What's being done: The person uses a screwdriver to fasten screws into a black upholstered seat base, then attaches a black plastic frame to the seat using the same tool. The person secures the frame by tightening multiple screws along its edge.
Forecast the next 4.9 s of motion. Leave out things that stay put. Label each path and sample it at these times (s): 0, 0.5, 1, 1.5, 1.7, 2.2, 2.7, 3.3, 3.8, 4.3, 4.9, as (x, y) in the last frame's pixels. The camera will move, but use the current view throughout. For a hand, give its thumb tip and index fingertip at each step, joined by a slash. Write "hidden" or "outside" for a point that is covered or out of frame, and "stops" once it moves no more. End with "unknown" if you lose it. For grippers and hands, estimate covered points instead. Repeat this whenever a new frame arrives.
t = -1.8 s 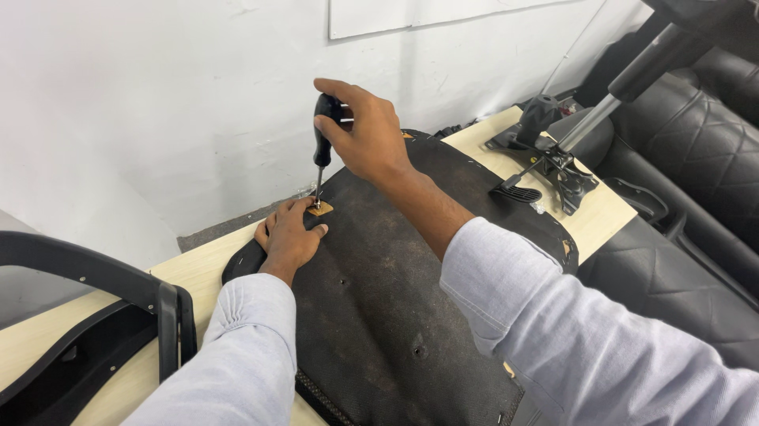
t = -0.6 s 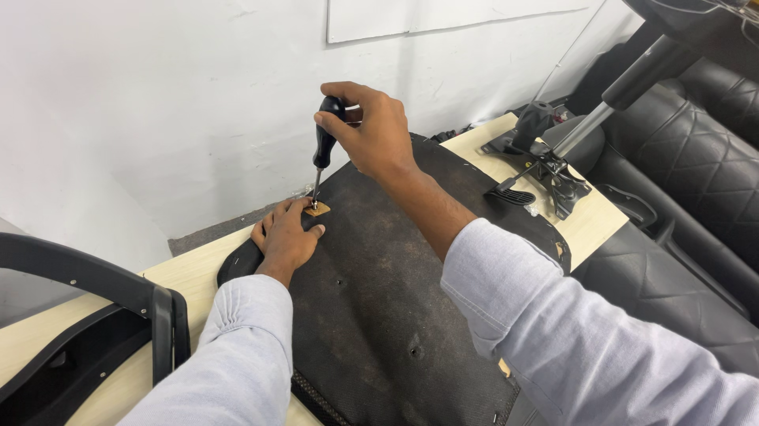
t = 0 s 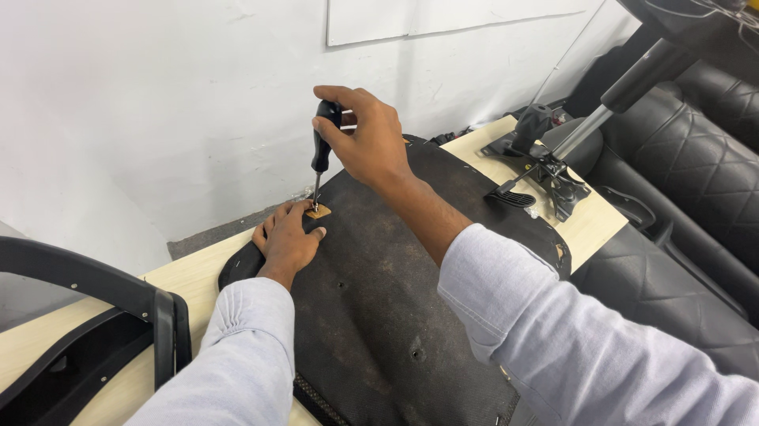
right hand: (317, 121)/(319, 92) (322, 120)/(324, 96) (315, 123)/(321, 98) (324, 119)/(322, 89) (316, 121)/(321, 96) (310, 118)/(313, 94) (323, 116)/(315, 92) (319, 117)/(318, 91) (307, 123)/(301, 96) (310, 123)/(306, 94) (323, 129)/(319, 96)

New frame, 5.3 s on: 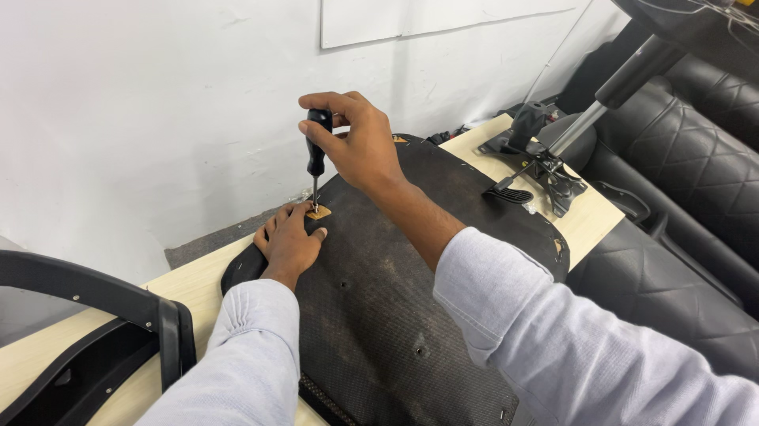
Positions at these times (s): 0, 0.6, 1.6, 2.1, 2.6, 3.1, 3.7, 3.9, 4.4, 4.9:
right hand: (301, 126)/(302, 106) (310, 125)/(313, 98) (326, 122)/(330, 101) (318, 127)/(318, 105) (325, 133)/(314, 101) (328, 123)/(325, 91) (321, 131)/(323, 102) (325, 131)/(329, 104) (327, 129)/(331, 102) (333, 127)/(337, 101)

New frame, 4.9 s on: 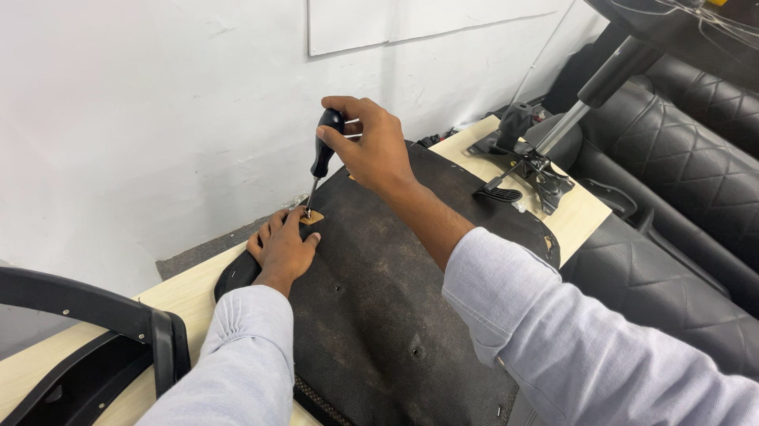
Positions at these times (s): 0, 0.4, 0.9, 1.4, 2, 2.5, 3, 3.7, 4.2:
right hand: (324, 132)/(327, 105) (314, 131)/(317, 109) (316, 131)/(311, 105) (321, 135)/(308, 109) (325, 130)/(324, 100) (312, 129)/(307, 104) (312, 129)/(308, 105) (306, 139)/(310, 115) (301, 141)/(300, 117)

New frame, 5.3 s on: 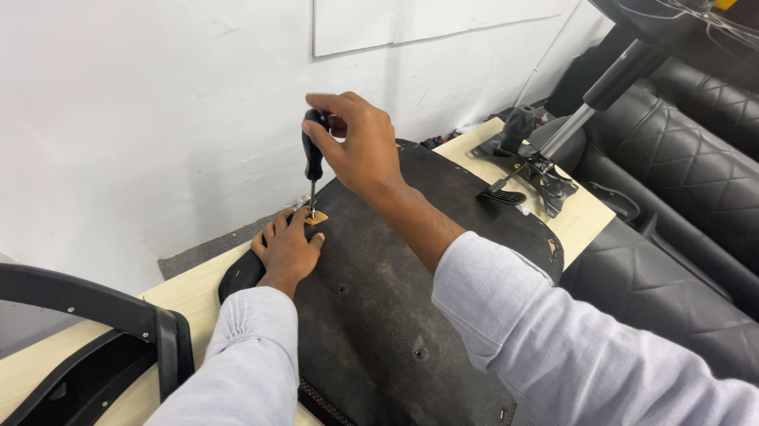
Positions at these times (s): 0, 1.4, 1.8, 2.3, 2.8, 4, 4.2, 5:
left hand: (320, 240)/(305, 211) (311, 214)/(301, 203) stops
right hand: (306, 124)/(309, 99) (302, 134)/(312, 113) (288, 127)/(291, 86) (314, 129)/(311, 86) (286, 117)/(304, 114) (321, 125)/(326, 89) (316, 130)/(313, 97) (314, 120)/(321, 86)

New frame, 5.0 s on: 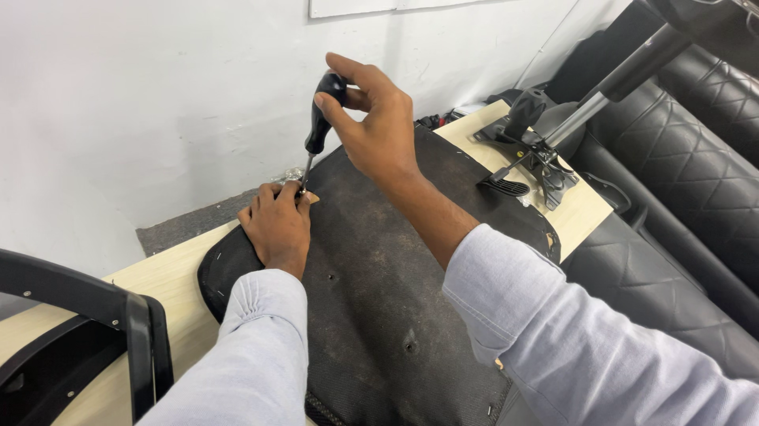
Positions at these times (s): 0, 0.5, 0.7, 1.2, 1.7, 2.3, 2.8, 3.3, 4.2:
black-handled screwdriver: (318, 133) (313, 135) (313, 138) (314, 140) (315, 137) (307, 137) (307, 140) (306, 138) (301, 138)
right hand: (318, 94)/(328, 56) (311, 98)/(309, 60) (304, 109)/(305, 79) (306, 110)/(304, 81) (304, 110)/(313, 73) (305, 107)/(297, 64) (296, 118)/(299, 82) (299, 101)/(295, 51) (292, 111)/(284, 65)

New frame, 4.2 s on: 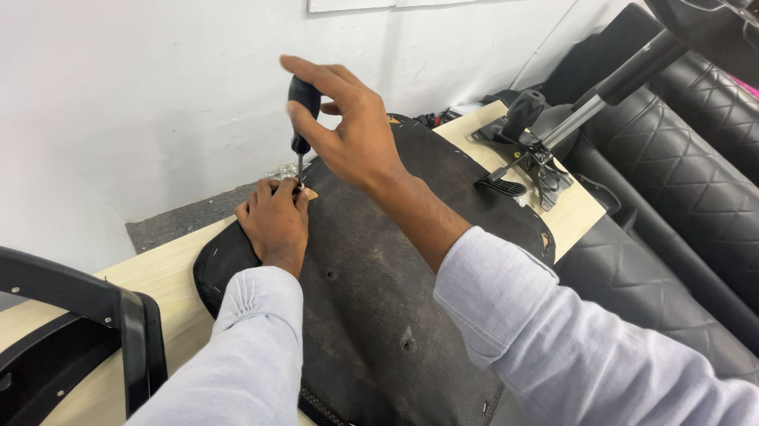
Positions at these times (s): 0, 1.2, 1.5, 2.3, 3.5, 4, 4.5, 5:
right hand: (292, 105)/(285, 58) (276, 112)/(273, 71) (289, 103)/(277, 53) (289, 98)/(279, 52) (303, 87)/(293, 48) (284, 104)/(278, 68) (288, 103)/(293, 71) (309, 93)/(312, 42)

